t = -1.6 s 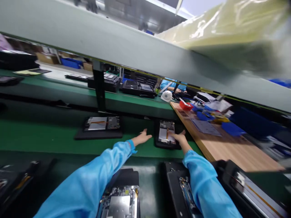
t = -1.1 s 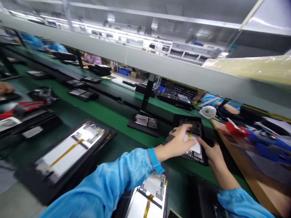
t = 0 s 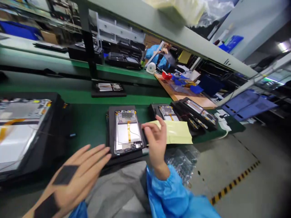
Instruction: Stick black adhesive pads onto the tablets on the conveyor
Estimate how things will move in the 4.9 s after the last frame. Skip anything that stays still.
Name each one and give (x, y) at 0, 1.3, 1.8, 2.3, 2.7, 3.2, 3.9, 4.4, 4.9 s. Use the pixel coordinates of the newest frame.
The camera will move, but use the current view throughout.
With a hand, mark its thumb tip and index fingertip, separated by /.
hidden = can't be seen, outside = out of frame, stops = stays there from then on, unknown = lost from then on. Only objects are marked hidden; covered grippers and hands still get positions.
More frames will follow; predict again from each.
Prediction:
right hand: (143, 127)/(151, 117) (151, 133)/(150, 134) (142, 135)/(144, 126) (142, 135)/(142, 127) (141, 136)/(142, 127) (143, 131)/(144, 132) (138, 128)/(138, 130) (138, 126)/(134, 125) (136, 144)/(136, 125)

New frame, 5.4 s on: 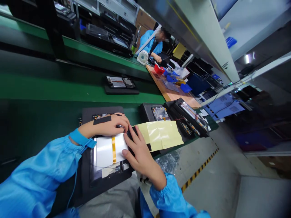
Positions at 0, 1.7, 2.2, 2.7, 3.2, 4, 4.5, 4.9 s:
open tablet on black foam tray: (110, 148) hidden (96, 55) stops
open tablet on black foam tray: (121, 83) hidden (131, 82) (122, 100) (102, 141) (99, 142) stops
left hand: (123, 128)/(124, 134) (85, 106)/(87, 102) (94, 103)/(92, 101) (85, 109)/(88, 106) (85, 179)/(95, 168) (115, 162)/(115, 163) (104, 174)/(123, 164) (100, 174)/(119, 163)

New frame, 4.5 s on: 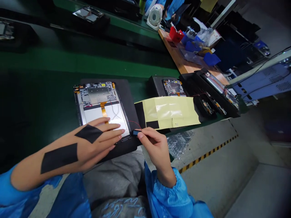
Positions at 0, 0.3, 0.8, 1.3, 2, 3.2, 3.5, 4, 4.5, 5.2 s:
small black adhesive pad: hidden hidden hidden hidden hidden hidden (85, 150) (144, 125) (133, 132) (127, 130)
left hand: (109, 145)/(128, 137) (104, 145)/(122, 136) (103, 143)/(119, 133) (103, 145)/(118, 133) (104, 137)/(123, 129) (115, 175)/(132, 169) (120, 202)/(135, 180) (115, 132)/(121, 133) unknown
right hand: (136, 133)/(134, 136) (128, 137)/(128, 139) (125, 137)/(130, 142) (128, 137)/(121, 134) (127, 139)/(123, 139) (72, 203)/(82, 217) (70, 150)/(90, 142) (158, 142)/(145, 120) (153, 149)/(138, 130) (149, 141)/(125, 127)

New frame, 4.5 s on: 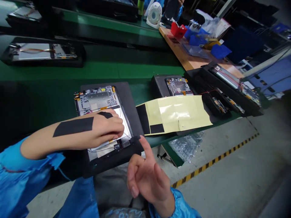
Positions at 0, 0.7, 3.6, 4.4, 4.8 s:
small black adhesive pad: (135, 139) (129, 136) hidden hidden hidden
right hand: (157, 158)/(139, 136) (152, 148)/(127, 133) (135, 164)/(139, 138) (123, 158)/(125, 139) (125, 153)/(125, 138)

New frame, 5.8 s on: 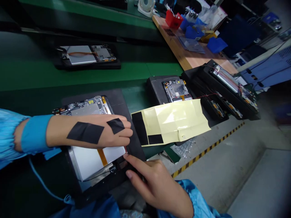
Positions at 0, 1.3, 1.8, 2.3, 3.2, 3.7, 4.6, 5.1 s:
small black adhesive pad: hidden hidden hidden hidden (82, 136) (113, 115) (117, 131) (117, 130)
left hand: (123, 139)/(119, 147) (105, 108)/(110, 115) (108, 143)/(122, 138) (109, 140)/(106, 146) (106, 143)/(114, 140) (106, 141)/(122, 137) (102, 130)/(119, 129) (103, 139)/(120, 135)
right hand: (128, 174)/(122, 156) (125, 162)/(122, 157) (125, 162)/(120, 158) (72, 144)/(76, 146) (77, 137)/(76, 140) (114, 121)/(113, 122) (121, 126)/(118, 131) (120, 123)/(118, 129)

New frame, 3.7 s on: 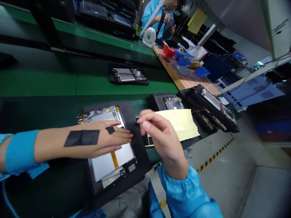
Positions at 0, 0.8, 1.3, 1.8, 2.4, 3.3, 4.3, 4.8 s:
open tablet on black foam tray: (108, 148) (108, 148) (108, 148) (108, 148) (108, 148) (117, 129) (89, 21) (89, 21)
small black adhesive pad: (138, 121) (128, 137) (128, 136) hidden hidden hidden hidden hidden
left hand: (120, 145)/(132, 142) (116, 135)/(130, 135) (116, 144)/(129, 141) (115, 137)/(129, 136) (115, 142)/(131, 135) (89, 187)/(88, 152) unknown
right hand: (139, 125)/(137, 126) (133, 132)/(129, 137) (132, 130)/(128, 136) (136, 137)/(130, 133) (127, 157)/(125, 141) (133, 121)/(136, 111) unknown

